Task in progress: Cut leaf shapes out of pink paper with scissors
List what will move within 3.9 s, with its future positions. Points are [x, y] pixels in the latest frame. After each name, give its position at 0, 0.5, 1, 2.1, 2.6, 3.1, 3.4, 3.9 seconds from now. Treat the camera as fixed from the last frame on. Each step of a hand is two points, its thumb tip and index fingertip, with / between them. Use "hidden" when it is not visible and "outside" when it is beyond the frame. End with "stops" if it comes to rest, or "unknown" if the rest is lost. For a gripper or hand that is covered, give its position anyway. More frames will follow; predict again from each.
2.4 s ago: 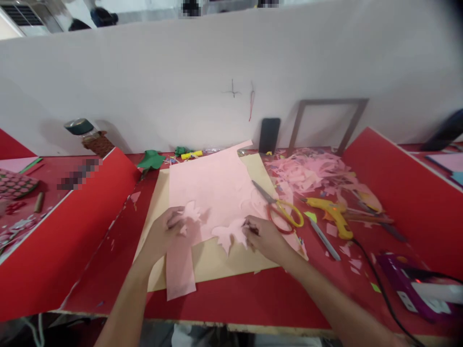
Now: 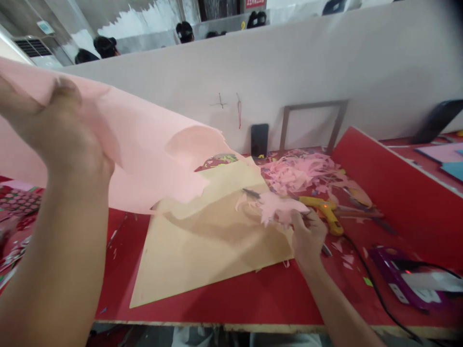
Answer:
large pink paper sheet: hidden [179, 194] [198, 219] [196, 221] [196, 221] [184, 216] [202, 206] [208, 207]
pink paper leaf cutout: [279, 207] [287, 204] [261, 212] [185, 240] [184, 233] [166, 231] [161, 235] [199, 239]
pink paper leaf cutout: [279, 210] [287, 207] [263, 217] [188, 243] [186, 236] [168, 233] [163, 237] [204, 239]
right hand: [292, 209]/[292, 213] [301, 210]/[299, 213] [276, 212]/[279, 220] [245, 231]/[243, 236] [240, 232]/[244, 223] [207, 213]/[188, 207] [243, 204]/[232, 198] [219, 223]/[218, 227]

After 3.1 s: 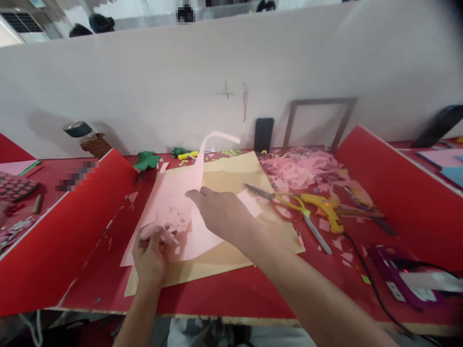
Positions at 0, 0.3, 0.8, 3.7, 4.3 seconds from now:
large pink paper sheet: [184, 207] [203, 199] [208, 203] stops
pink paper leaf cutout: [165, 222] [159, 225] [200, 231] [145, 233] [145, 233]
pink paper leaf cutout: [166, 225] [161, 228] [204, 232] [247, 200] [248, 204]
left hand: [164, 226]/[160, 226] [158, 225]/[155, 226] [200, 232]/[202, 230] unknown
right hand: [209, 205]/[189, 198] [245, 198]/[234, 191] [220, 216]/[218, 219] [261, 196]/[260, 200] [263, 196]/[260, 191]

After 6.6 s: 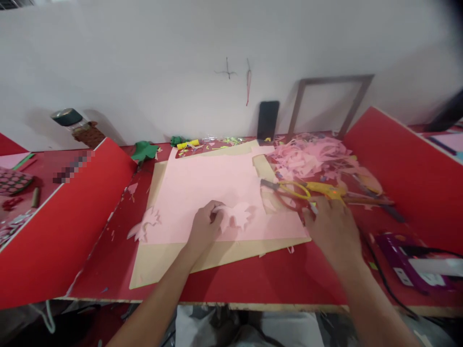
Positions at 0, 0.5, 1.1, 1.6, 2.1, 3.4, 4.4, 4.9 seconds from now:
yellow-handled scissors: [285, 190] [278, 187] [276, 182] [282, 187] stops
yellow hot glue gun: [329, 192] [329, 192] [329, 192] [329, 192] hidden [328, 185] [326, 185] [321, 182]
right hand: [306, 207]/[311, 200] [287, 197]/[288, 188] [281, 192]/[284, 192] [334, 197]/[340, 190] unknown

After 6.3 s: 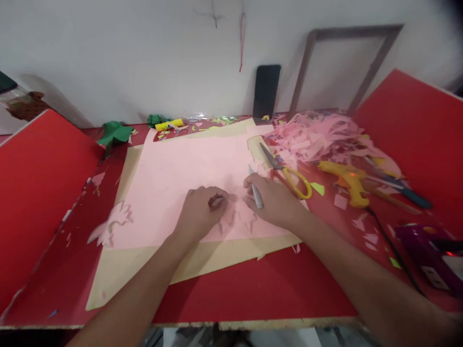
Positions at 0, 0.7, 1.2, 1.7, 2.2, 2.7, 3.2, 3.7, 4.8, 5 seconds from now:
light grey pen: [255, 190] [256, 194] [258, 196] [284, 183] [278, 176] [261, 181] [256, 183] [255, 183] [262, 182] [263, 182]
left hand: [224, 203]/[228, 201] [224, 203]/[228, 201] [224, 201]/[231, 201] [234, 211]/[243, 206] [267, 237]/[262, 208] [267, 244]/[263, 216] stops
right hand: [249, 198]/[247, 190] [253, 199]/[247, 191] [253, 201]/[247, 193] [268, 175]/[262, 178] [259, 158]/[255, 174] [244, 169]/[258, 186] [240, 176]/[256, 190] [241, 175]/[256, 189] [248, 175]/[262, 189] [250, 175]/[263, 189]

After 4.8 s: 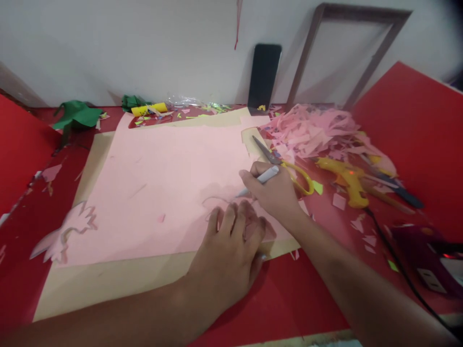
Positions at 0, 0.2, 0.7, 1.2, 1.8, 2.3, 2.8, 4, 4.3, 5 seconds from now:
light grey pen: [260, 179] [261, 180] [264, 179] [259, 180] [257, 181] [262, 180] [265, 179] [272, 178] [288, 173] [280, 192]
right hand: [242, 171]/[259, 188] [244, 171]/[260, 188] [246, 170]/[265, 186] [241, 169]/[257, 189] [240, 172]/[255, 189] [245, 171]/[262, 187] [248, 170]/[266, 185] [258, 174]/[275, 186] [268, 160]/[283, 180] [258, 178]/[278, 199]

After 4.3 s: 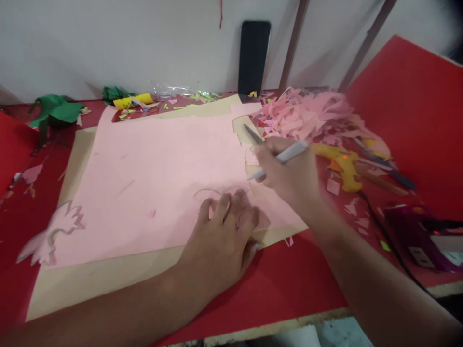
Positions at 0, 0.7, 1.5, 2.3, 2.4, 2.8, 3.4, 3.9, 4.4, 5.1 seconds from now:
light grey pen: [279, 160] [272, 181] [272, 179] [288, 178] [279, 181] [271, 182] [271, 184] [276, 187] [292, 183] [273, 192]
left hand: [256, 238]/[254, 209] [253, 238]/[252, 208] [254, 239]/[253, 208] [252, 237]/[253, 208] [252, 237]/[253, 207] [246, 236]/[246, 207] [245, 235]/[248, 206] [245, 233]/[249, 204] [240, 230]/[245, 207] [237, 226]/[244, 212]
right hand: [258, 148]/[274, 167] [249, 168]/[270, 188] [253, 166]/[270, 187] [266, 159]/[276, 186] [259, 165]/[272, 189] [250, 170]/[267, 192] [254, 174]/[273, 192] [255, 177]/[275, 195] [268, 168]/[285, 193] [251, 181]/[274, 199]

